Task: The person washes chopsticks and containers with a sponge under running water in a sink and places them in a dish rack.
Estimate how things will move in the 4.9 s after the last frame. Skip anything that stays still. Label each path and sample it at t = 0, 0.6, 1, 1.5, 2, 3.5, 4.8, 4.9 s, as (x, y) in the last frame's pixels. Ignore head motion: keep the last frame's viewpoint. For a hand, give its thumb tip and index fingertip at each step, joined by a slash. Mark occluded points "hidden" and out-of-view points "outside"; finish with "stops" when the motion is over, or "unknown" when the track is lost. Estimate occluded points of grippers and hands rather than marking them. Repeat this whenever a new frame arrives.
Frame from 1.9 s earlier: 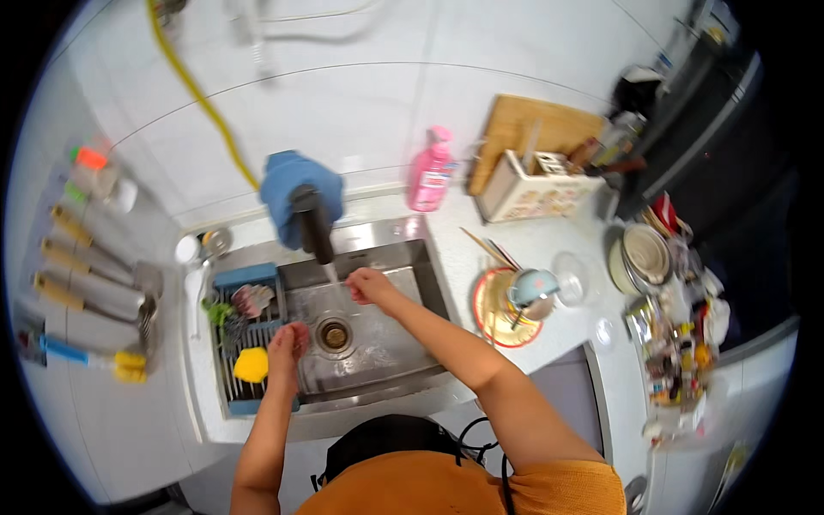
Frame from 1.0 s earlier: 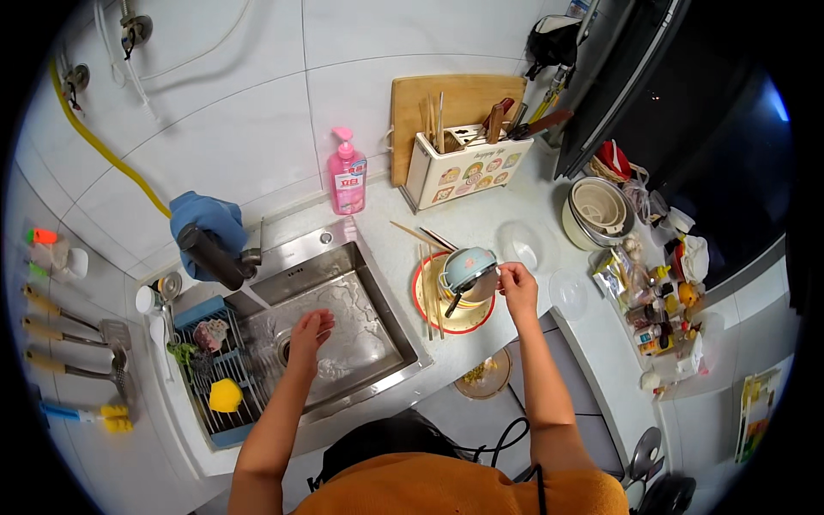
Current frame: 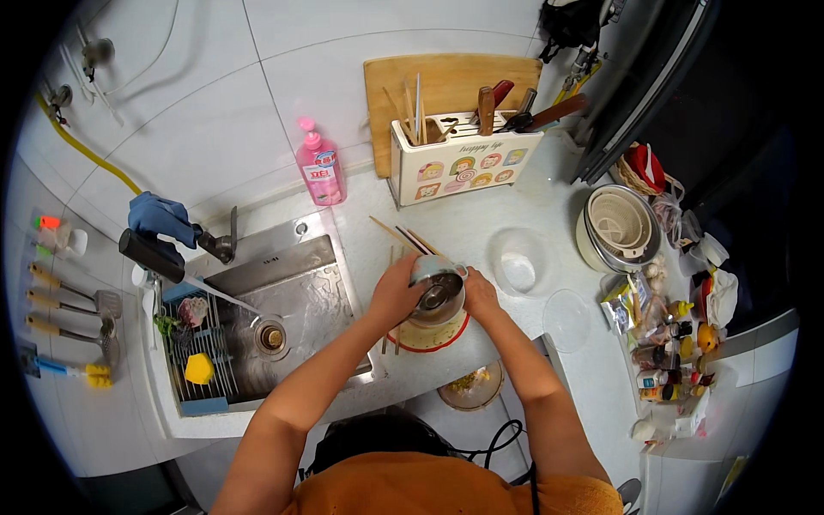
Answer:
small blue bowl with steel interior: (435, 283) (429, 273) (404, 257) (314, 289) (295, 325) (279, 324) stops
metal spoon: (429, 300) (431, 309) (399, 294) (308, 316) (293, 344) hidden (280, 345) (280, 345)
bunch of black, pink and wooden chopsticks: (429, 250) (460, 244) (479, 250) (514, 264) (393, 305) (349, 299) (297, 359) (299, 360)
small bunch of wooden chopsticks: (390, 315) (390, 315) (390, 315) (390, 315) (390, 315) (326, 302) hidden hidden
left hand: (425, 283)/(420, 257) (414, 256)/(413, 253) (381, 245)/(395, 249) (298, 291)/(313, 294) (281, 328)/(292, 328) (287, 339)/(294, 333) (260, 352)/(263, 352) (257, 355)/(259, 356)
right hand: (460, 286)/(459, 272) (470, 278)/(475, 271) (473, 288)/(478, 289) (487, 303)/(489, 303) (418, 339)/(424, 324) (351, 342)/(351, 337) (325, 347)/(321, 331) (341, 309)/(333, 293)

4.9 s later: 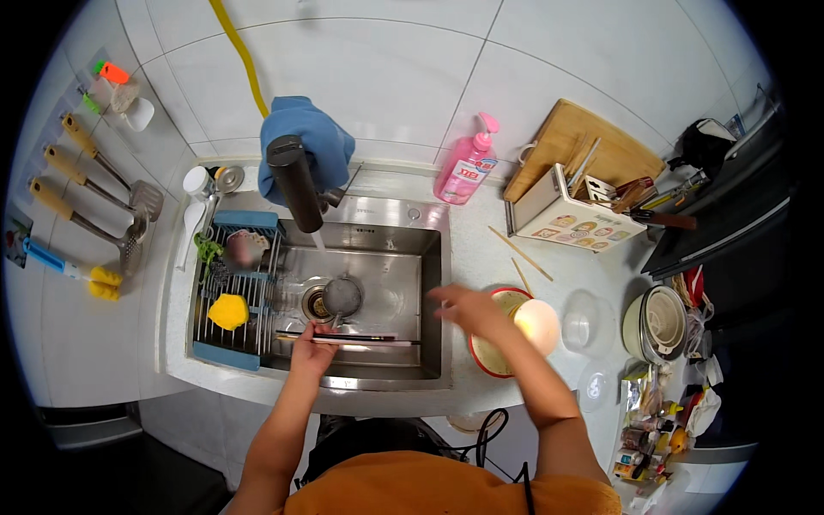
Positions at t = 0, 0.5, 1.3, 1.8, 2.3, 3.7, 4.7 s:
bunch of black, pink and wooden chopsticks: (348, 339) (354, 347) (356, 349) (352, 349) (357, 343) (345, 337) (323, 352)
wooden chopstick: (520, 254) (520, 254) (531, 291) (526, 277) (541, 230) hidden hidden
wooden chopstick: (523, 277) (523, 277) (523, 277) (519, 268) (541, 230) hidden hidden
left hand: (309, 320)/(313, 323) (312, 333)/(317, 331) (317, 332)/(323, 330) (315, 329)/(320, 328) (319, 322)/(325, 319) (306, 312)/(312, 311) (282, 328)/(286, 328)
right hand: (441, 313)/(437, 293) (531, 265)/(534, 258) (529, 298)/(538, 293) (537, 294)/(544, 286) (569, 249)/(572, 242) (451, 377)/(448, 376) (512, 357)/(518, 352)

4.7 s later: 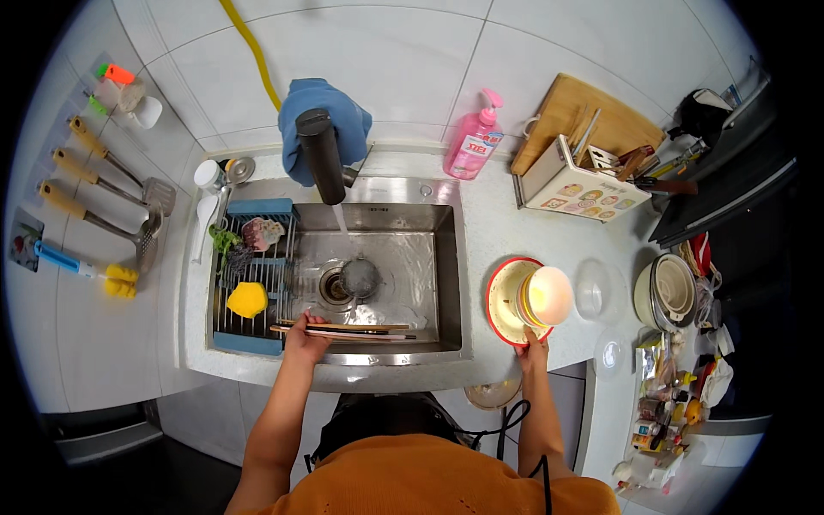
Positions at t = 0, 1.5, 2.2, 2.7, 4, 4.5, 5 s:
bunch of black, pink and wooden chopsticks: (344, 332) (294, 354) (297, 357) (298, 354) (281, 364) (281, 357) (298, 331)
red-rimmed plate with stacked bowls: (524, 301) (413, 275) (398, 275) (403, 271) (396, 271) stops
left hand: (301, 312)/(306, 311) (254, 339)/(257, 340) (253, 341)/(257, 341) (253, 339)/(258, 339) (240, 348)/(244, 347) (244, 340)/(248, 339) (261, 310)/(267, 308)
right hand: (527, 326)/(533, 322) (427, 296)/(433, 290) (415, 295)/(421, 289) (419, 292)/(422, 287) (352, 303)/(353, 309) (354, 303)/(357, 305) (408, 302)/(404, 301)

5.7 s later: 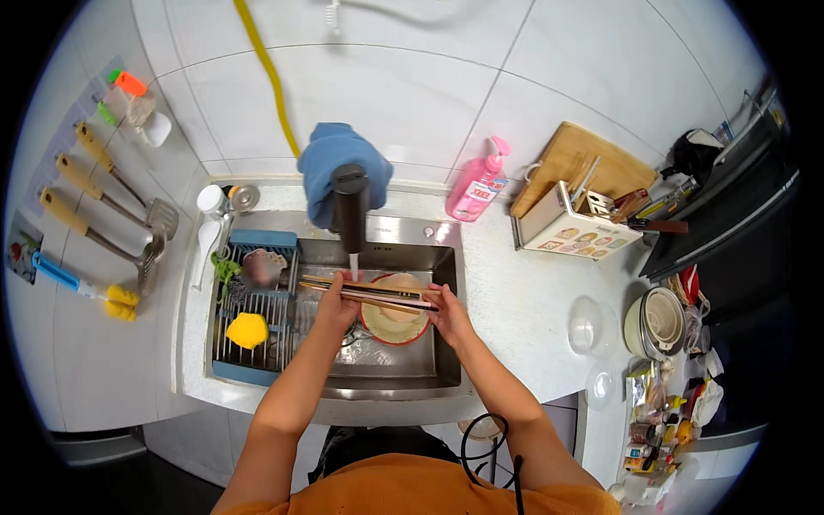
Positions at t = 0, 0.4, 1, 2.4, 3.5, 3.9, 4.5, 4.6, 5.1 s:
bunch of black, pink and wooden chopsticks: (368, 294) (369, 291) (375, 294) (373, 299) (320, 344) (354, 327) (393, 321) (391, 315) (383, 286)
left hand: (335, 274)/(344, 273) (345, 274)/(350, 274) (349, 263)/(362, 278) (322, 269)/(341, 278) (272, 306)/(285, 305) (309, 284)/(324, 282) (357, 273)/(364, 269) (350, 269)/(357, 267) (330, 252)/(345, 258)
right hand: (443, 286)/(430, 287) (415, 291)/(413, 287) (405, 322)/(411, 318) (414, 305)/(416, 317) (368, 339)/(364, 333) (378, 306)/(376, 299) (393, 296)/(398, 294) (397, 297)/(402, 294) (434, 293)/(431, 303)

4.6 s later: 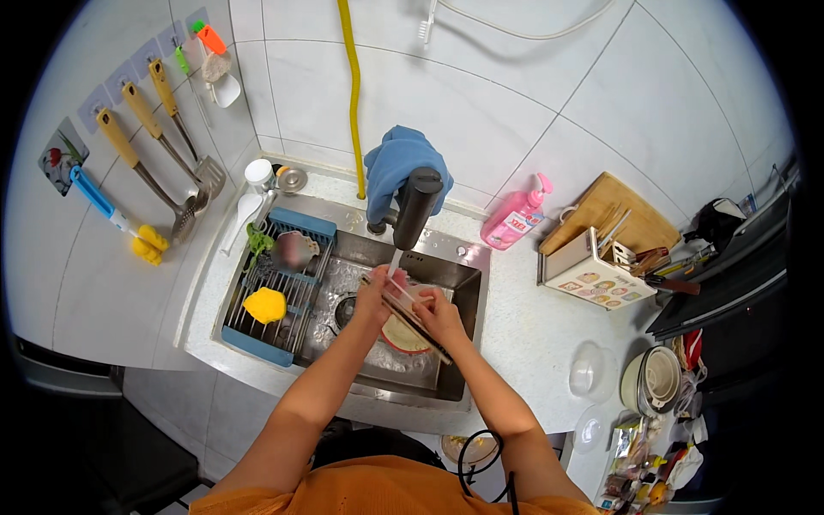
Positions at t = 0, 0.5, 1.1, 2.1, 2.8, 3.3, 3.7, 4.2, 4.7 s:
bunch of black, pink and wooden chopsticks: (408, 321) (408, 291) (403, 288) (422, 305) (410, 301) (400, 286) (392, 287) (409, 305) (419, 300)
left hand: (379, 269)/(387, 268) (365, 248)/(377, 257) (387, 257)/(394, 280) (371, 261)/(374, 278) (362, 246)/(371, 272) (384, 260)/(393, 254) (385, 260)/(390, 271) (355, 235)/(375, 250) (366, 245)/(378, 248)
right hand: (419, 304)/(423, 303) (454, 308)/(449, 317) (437, 321)/(443, 314) (471, 308)/(460, 309) (425, 326)/(431, 325) (422, 324)/(428, 311) (419, 322)/(430, 312) (437, 325)/(424, 344) (462, 298)/(442, 304)

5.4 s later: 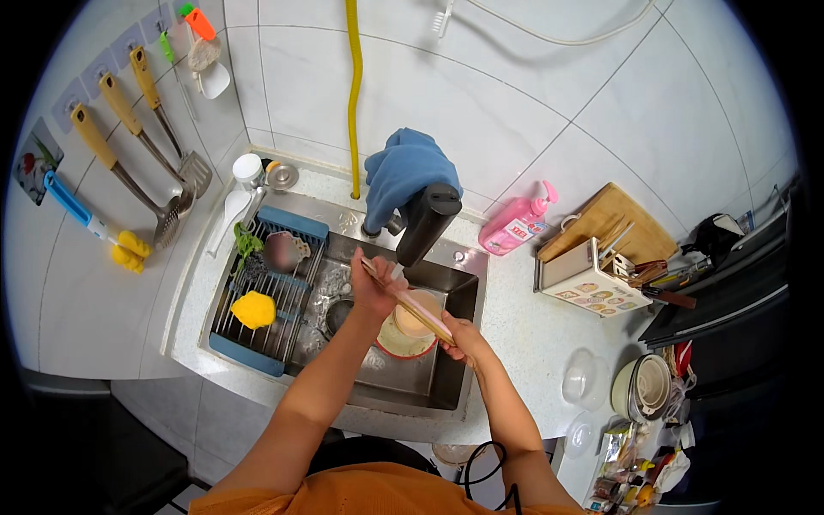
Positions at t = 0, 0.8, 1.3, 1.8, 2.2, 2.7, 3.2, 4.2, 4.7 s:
bunch of black, pink and wooden chopsticks: (412, 305) (418, 304) (411, 300) (403, 290) (401, 296) (404, 302) (400, 300) stops
left hand: (366, 249)/(376, 272) (390, 265)/(395, 260) (396, 270)/(397, 265) (404, 287)/(405, 272) (395, 273)/(401, 283) (392, 279)/(402, 275) (394, 284)/(399, 274) (390, 279)/(396, 265) (402, 289)/(403, 268)
right hand: (447, 313)/(439, 334) (451, 332)/(436, 343) (436, 337)/(442, 320) (435, 337)/(440, 309) (427, 349)/(431, 320) (437, 340)/(434, 325) stops

